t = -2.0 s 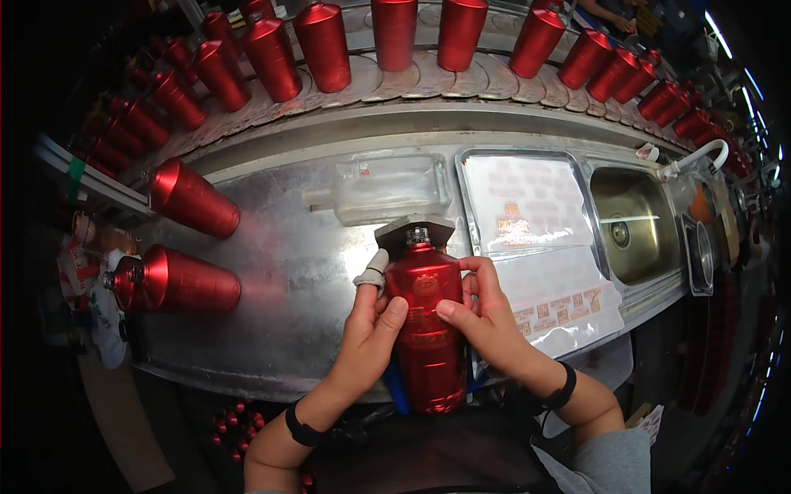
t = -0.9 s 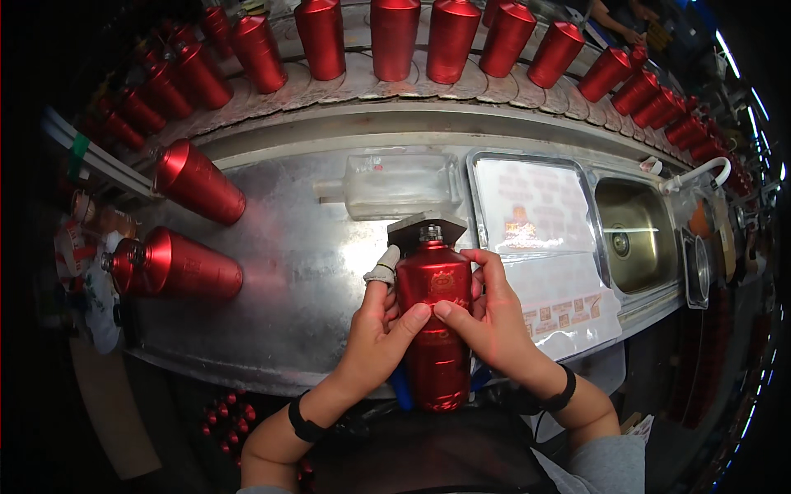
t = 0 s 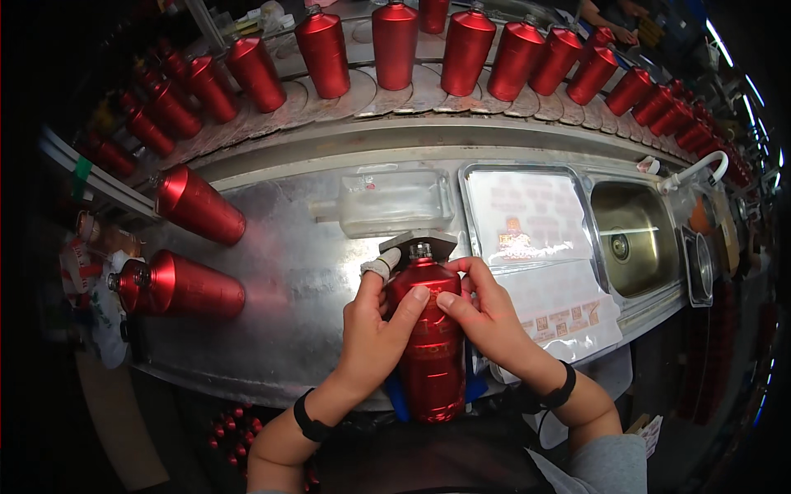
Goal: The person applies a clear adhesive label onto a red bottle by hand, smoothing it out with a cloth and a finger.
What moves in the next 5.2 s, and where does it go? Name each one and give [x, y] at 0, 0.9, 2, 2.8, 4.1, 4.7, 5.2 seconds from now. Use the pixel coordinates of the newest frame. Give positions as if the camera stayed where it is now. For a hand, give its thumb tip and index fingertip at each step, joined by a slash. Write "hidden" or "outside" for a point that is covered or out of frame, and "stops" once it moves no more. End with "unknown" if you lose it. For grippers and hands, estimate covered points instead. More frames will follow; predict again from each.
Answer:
left hand: [420, 290]/[401, 252] [423, 294]/[402, 257] [421, 297]/[392, 256] [444, 323]/[393, 258] [435, 320]/[387, 262] [430, 311]/[388, 258] [432, 346]/[389, 284]
right hand: [437, 297]/[450, 269] [437, 285]/[443, 270] [441, 294]/[448, 263] [450, 319]/[454, 267] [461, 306]/[454, 272] [450, 313]/[456, 270] [456, 340]/[457, 298]

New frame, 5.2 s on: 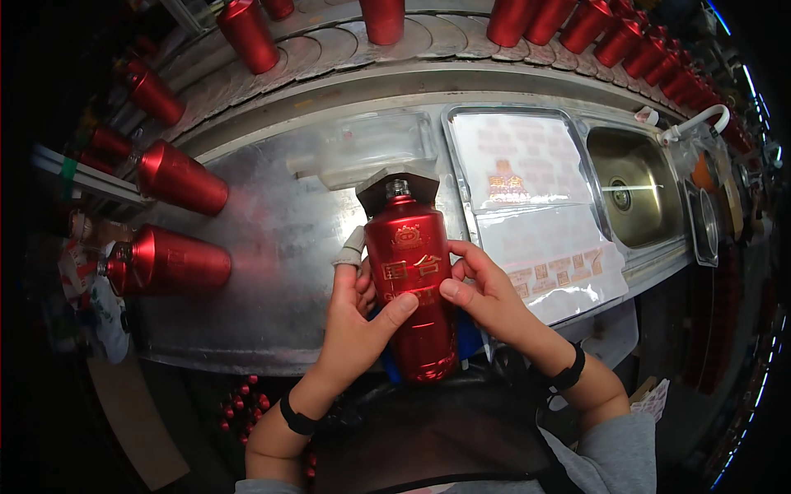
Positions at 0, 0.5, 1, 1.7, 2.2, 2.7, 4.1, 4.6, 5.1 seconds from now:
left hand: [410, 293]/[365, 231] [425, 293]/[379, 238] [397, 290]/[373, 236] [411, 289]/[380, 234] [403, 264]/[371, 215] [407, 262]/[368, 214] [432, 267]/[374, 214] [433, 275]/[377, 214] [419, 263]/[383, 211]
right hand: [438, 287]/[440, 243] [433, 287]/[441, 241] [435, 288]/[440, 242] [440, 280]/[438, 244] [442, 256]/[439, 243] [441, 253]/[435, 245] [442, 265]/[442, 247] [443, 276]/[445, 246] [435, 267]/[444, 240]

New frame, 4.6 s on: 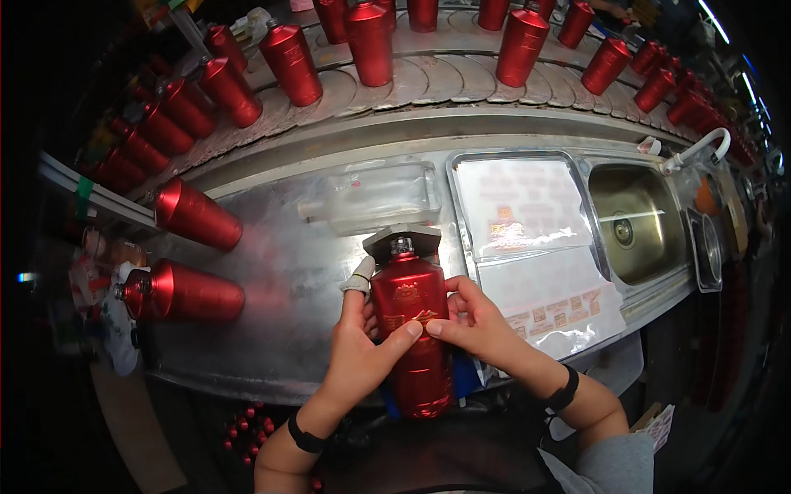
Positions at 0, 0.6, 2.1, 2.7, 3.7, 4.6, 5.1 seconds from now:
small blue-grey smoothing cloth pad: hidden hidden [437, 307] [390, 388] [478, 337] [450, 343] [462, 342]
left hand: [417, 324]/[369, 264] [404, 313]/[375, 261] [408, 334]/[371, 272] [376, 334]/[368, 294] [389, 337]/[352, 281] [389, 382]/[383, 348] [399, 358]/[396, 315]
right hand: [428, 324]/[434, 294] [419, 316]/[431, 288] [449, 316]/[437, 298] [411, 406]/[385, 394] [473, 326]/[490, 312] [445, 335]/[460, 319] [458, 332]/[473, 322]

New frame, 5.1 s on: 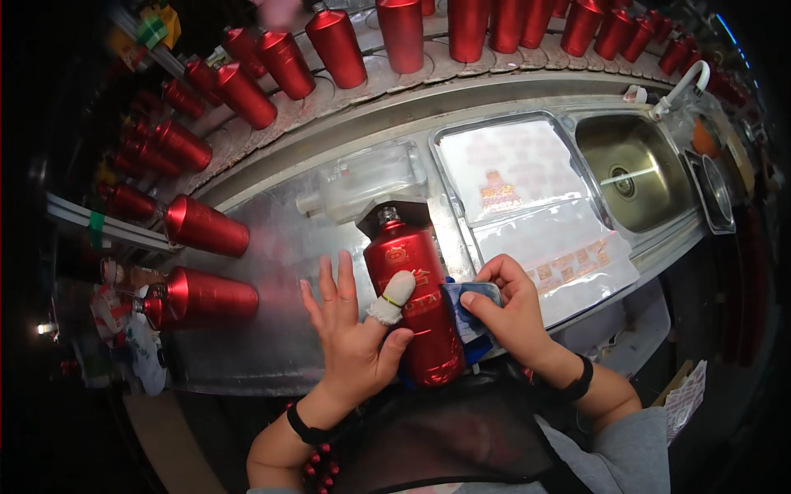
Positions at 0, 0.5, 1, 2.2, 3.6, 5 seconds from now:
red bottle with gold lettering: [413, 296] [413, 296] [413, 296] [412, 291] [413, 298] [380, 304]
small blue-grey smoothing cloth pad: [472, 305] [481, 301] [464, 296] hidden hidden [396, 264]
left hand: [412, 327]/[403, 286] [426, 327]/[422, 296] [397, 291]/[393, 259] [416, 288]/[363, 237] [417, 305]/[413, 266] [346, 299]/[345, 261]
right hand: [466, 295]/[480, 284] [473, 293]/[485, 281] [454, 292]/[462, 273] [424, 276]/[443, 268] [429, 287]/[444, 271] [395, 274]/[391, 247]

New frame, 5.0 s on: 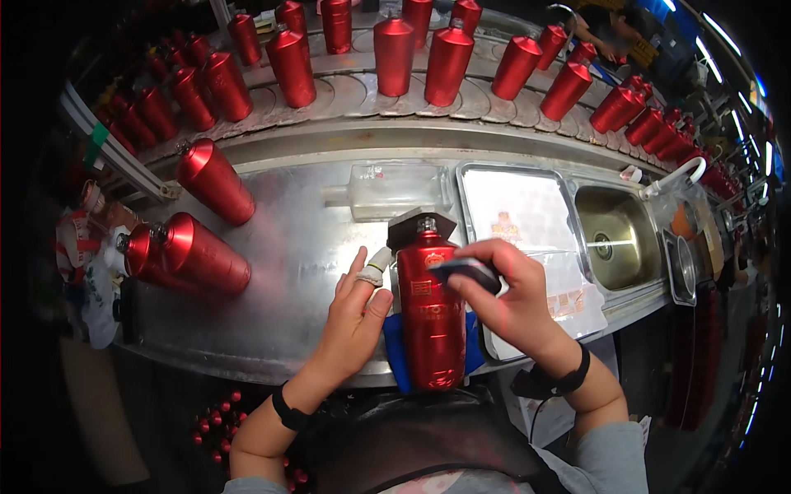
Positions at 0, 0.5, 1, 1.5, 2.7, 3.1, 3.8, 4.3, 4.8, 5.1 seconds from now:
small blue-grey smoothing cloth pad: [465, 272] [432, 312] [471, 314] [493, 319] [555, 320] [556, 293] [546, 267] [599, 265] [601, 274] [586, 306]
small clear label with square gold emblem: hidden hidden hidden [575, 298] [547, 299] [544, 274] [534, 257] [546, 258] [560, 260] [570, 261]
left hand: [389, 294]/[388, 258] [386, 303]/[380, 269] [395, 294]/[384, 257] [423, 343]/[417, 310] [373, 325]/[370, 287] [368, 322]/[365, 287] [349, 305]/[348, 280] [340, 308]/[339, 282] [341, 301]/[332, 277] [348, 300]/[336, 256]
right hand: [460, 280]/[465, 257] [443, 344]/[430, 326] [468, 312]/[474, 298] [489, 317]/[487, 300] [544, 298]/[554, 285] [544, 269]/[549, 253] [532, 254]/[534, 248] [598, 250]/[600, 245] [599, 258]/[603, 254] [574, 272]/[577, 272]

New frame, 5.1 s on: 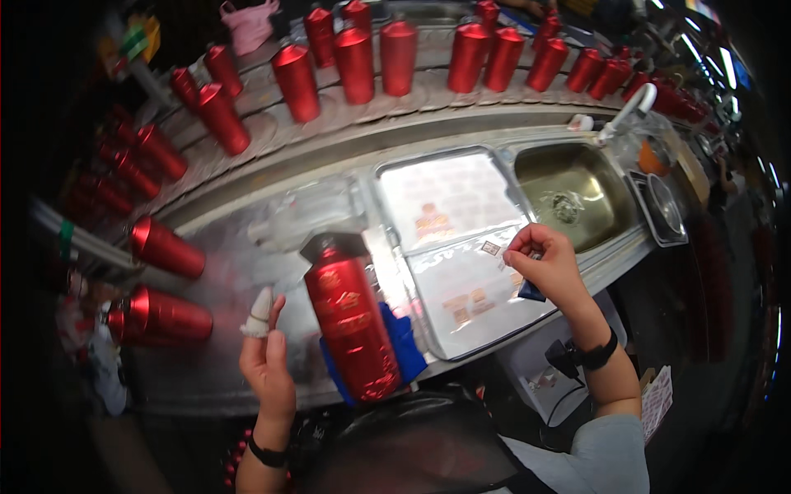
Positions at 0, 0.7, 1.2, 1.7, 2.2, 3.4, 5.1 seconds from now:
small clear label with square gold emblem: [491, 248] [344, 361] [346, 363] [343, 363] [342, 363] [336, 366] [327, 367]
left hand: [275, 332]/[260, 296] [348, 373]/[324, 324] [350, 376]/[317, 325] [352, 377]/[312, 322] unknown
right hand: [510, 256]/[514, 254] [381, 377]/[389, 376] [385, 377]/[394, 375] [389, 362]/[400, 362] [374, 378]/[397, 356] [375, 381]/[395, 355] [364, 386]/[395, 359]

